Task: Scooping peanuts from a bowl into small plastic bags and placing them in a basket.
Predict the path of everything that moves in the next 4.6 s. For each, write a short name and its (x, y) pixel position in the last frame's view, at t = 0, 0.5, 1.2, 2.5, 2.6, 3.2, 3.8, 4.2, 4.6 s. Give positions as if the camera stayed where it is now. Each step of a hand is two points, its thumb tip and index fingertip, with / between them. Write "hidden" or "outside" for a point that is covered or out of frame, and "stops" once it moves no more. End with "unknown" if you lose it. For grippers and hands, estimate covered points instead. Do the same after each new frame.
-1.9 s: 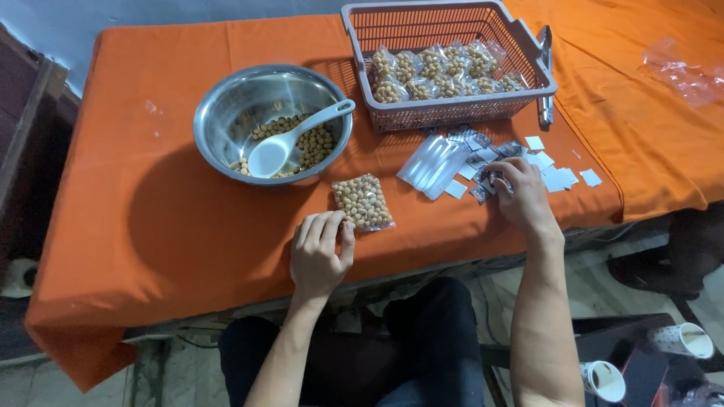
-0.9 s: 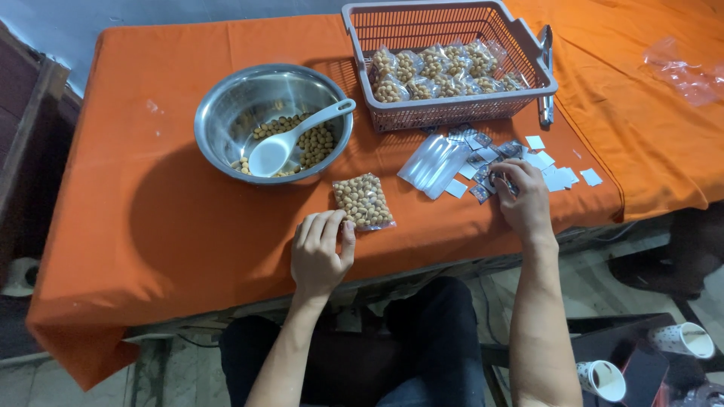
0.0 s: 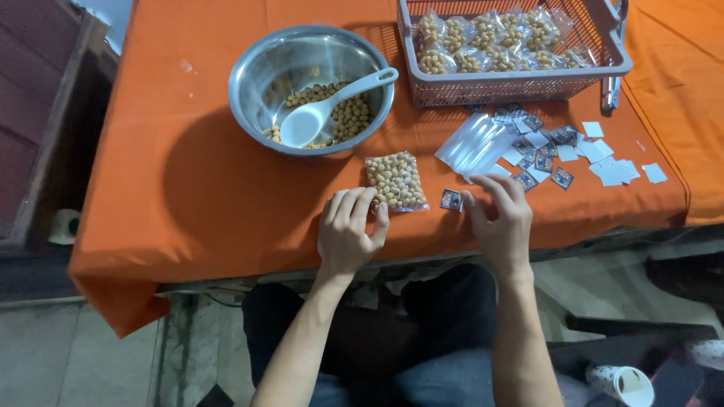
right hand: (465, 192)/(473, 176) (449, 198)/(467, 188) (448, 199)/(469, 191) (447, 199)/(467, 189) (448, 199)/(470, 183) (455, 197)/(475, 177) (446, 194)/(448, 191) (445, 199)/(446, 191) (439, 197)/(445, 192)

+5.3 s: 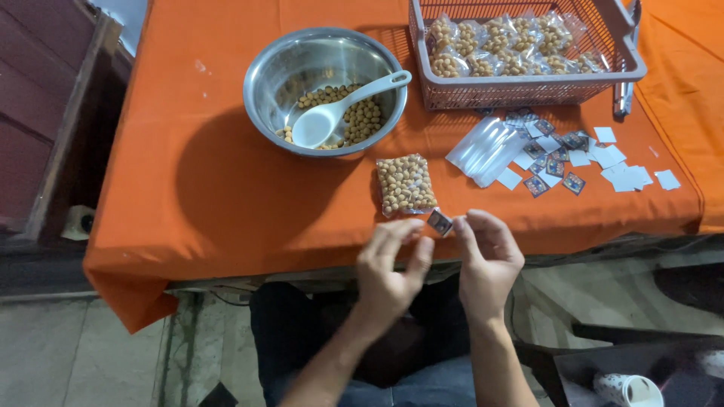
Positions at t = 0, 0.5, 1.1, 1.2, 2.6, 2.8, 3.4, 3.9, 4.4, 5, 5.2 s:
clear bag filled with peanuts: (406, 185) (406, 185) (406, 185) (406, 185) (406, 185) (406, 185) (403, 185) (406, 185) (404, 180) (416, 197) (444, 154)
small dark printed sticker: (440, 223) (447, 235) (412, 240) (405, 241) (407, 248) (401, 248) (407, 186) (401, 190) (400, 186) hidden hidden
white sticker backing paper: hidden (419, 244) (388, 232) hidden hidden hidden hidden hidden hidden hidden hidden
left hand: (427, 239)/(424, 224) (404, 247)/(408, 244) (376, 239)/(380, 234) (397, 254)/(395, 246) (401, 254)/(399, 219) (397, 254)/(409, 218) (396, 205)/(391, 181) (396, 207)/(395, 183) (401, 211)/(399, 204) (380, 208)/(383, 207) (374, 215)/(375, 208)
right hand: (457, 219)/(469, 211) (470, 230)/(474, 218) (440, 248)/(433, 245) (424, 242)/(405, 252) (409, 252)/(411, 220) (404, 251)/(404, 242) (414, 180)/(416, 178) (406, 181)/(413, 175) (400, 174)/(413, 158) (402, 192)/(382, 159) (437, 149)/(416, 102)

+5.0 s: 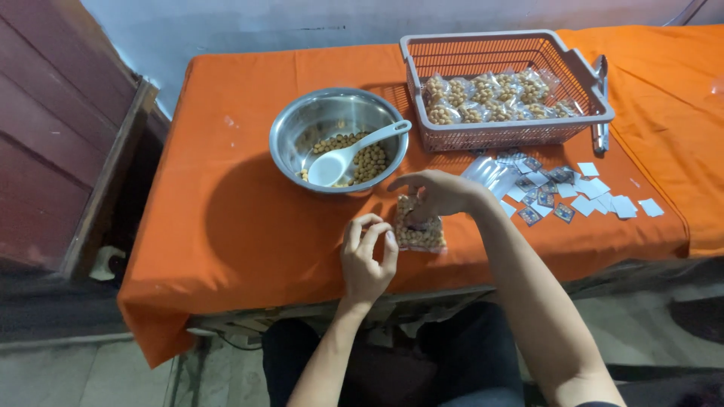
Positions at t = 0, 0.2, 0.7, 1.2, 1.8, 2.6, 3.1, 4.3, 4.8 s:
clear bag filled with peanuts: (420, 225) (442, 185) (525, 47) (524, 67) (527, 61) stops
small clear plastic bag: (491, 176) (491, 176) (491, 176) (491, 176) (491, 176) (483, 155) (410, 212) (389, 247) (385, 271)
left hand: (389, 232)/(391, 232) (383, 238)/(384, 233) (402, 232)/(390, 223) (393, 227)/(384, 218) (395, 227)/(384, 214) (390, 225)/(389, 218) (396, 215)/(396, 213) (366, 266)/(359, 259) (396, 313)/(386, 308)
right hand: (407, 220)/(388, 191) (436, 180)/(416, 142) (529, 29)/(542, 8) (526, 54)/(538, 47) (528, 24)/(541, 25) (499, 139)/(496, 144) (451, 200)/(438, 204) (439, 233)/(467, 213) (395, 308)/(394, 307)

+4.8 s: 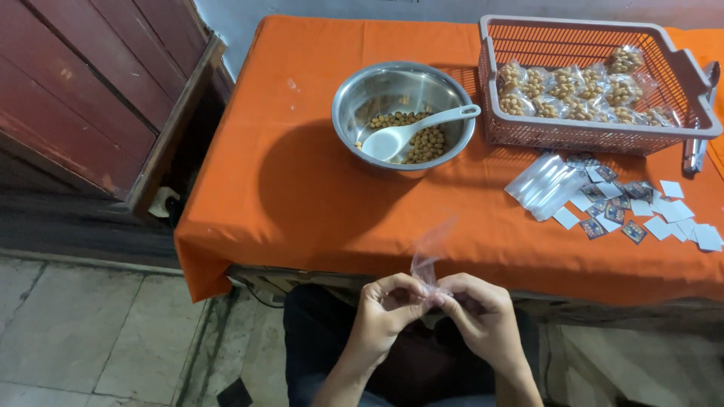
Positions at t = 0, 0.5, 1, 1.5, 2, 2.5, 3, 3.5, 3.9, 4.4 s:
small clear plastic bag: (430, 260) (436, 301) (421, 269) (439, 283) (436, 295) (432, 280) (428, 287) (421, 286) (425, 285) (422, 291)
left hand: (436, 303)/(426, 296) (416, 291)/(412, 280) (430, 309)/(432, 289) (426, 297)/(408, 276) (415, 299)/(422, 296) (423, 304)/(431, 294) (411, 296)/(409, 299) (406, 301)/(394, 277) (405, 304)/(401, 312) (393, 312)/(402, 287)
right hand: (435, 298)/(435, 297) (446, 301)/(452, 297) (436, 300)/(452, 274) (449, 303)/(456, 311) (436, 321)/(450, 290) (459, 296)/(459, 309) (450, 300)/(446, 288) (457, 308)/(448, 283) (443, 303)/(449, 321) (432, 306)/(442, 298)

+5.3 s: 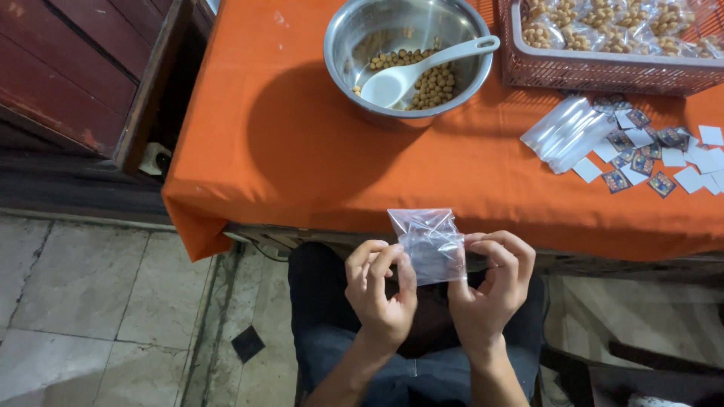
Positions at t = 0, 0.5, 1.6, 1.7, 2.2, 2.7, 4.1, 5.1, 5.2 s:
small clear plastic bag: (430, 246) (421, 246) (435, 251) (433, 246) (423, 223) (439, 150) (492, 102) (394, 19) (395, 17)
white plastic scoop: (411, 74) (411, 74) (411, 74) (411, 74) (411, 74) (410, 57) (463, 7) outside outside
left hand: (402, 257)/(399, 248) (396, 259)/(398, 247) (436, 250)/(434, 210) (433, 250)/(430, 209) (439, 232)/(431, 177) (461, 166)/(450, 137) (504, 110)/(501, 96) (413, 21)/outside (412, 19)/outside
right hand: (460, 245)/(473, 247) (452, 244)/(457, 249) (447, 234)/(453, 191) (442, 232)/(457, 189) (439, 224)/(426, 208) (440, 63)/(435, 39) (477, 9)/outside outside outside

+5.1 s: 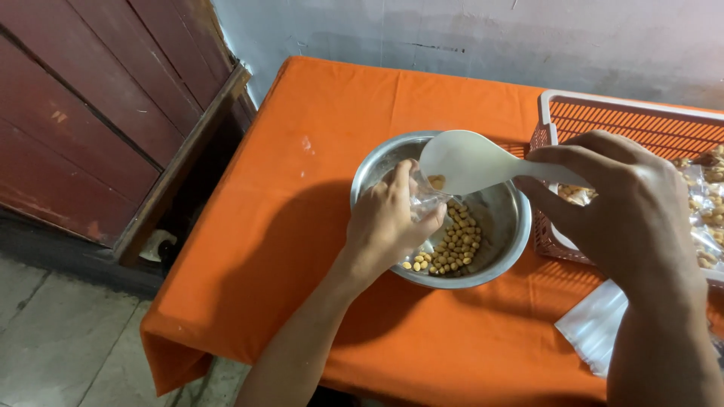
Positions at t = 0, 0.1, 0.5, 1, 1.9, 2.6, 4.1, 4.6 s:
small clear plastic bag: (423, 196) (424, 196) (424, 189) (416, 181) stops
white plastic scoop: (498, 166) (499, 168) (503, 149) (465, 205) (490, 177) (504, 154) (489, 157) (464, 218)
left hand: (443, 207)/(416, 169) (443, 206)/(419, 169) (442, 202)/(421, 169) (436, 192)/(413, 160) (431, 191)/(410, 161) (436, 188)/(417, 160) (428, 189)/(405, 165) (426, 186)/(407, 159)
right hand: (519, 177)/(532, 162) (521, 180)/(534, 161) (525, 165)/(544, 156) (479, 203)/(496, 209) (505, 180)/(518, 182) (522, 174)/(539, 156) (508, 170)/(521, 158) (490, 216)/(495, 227)

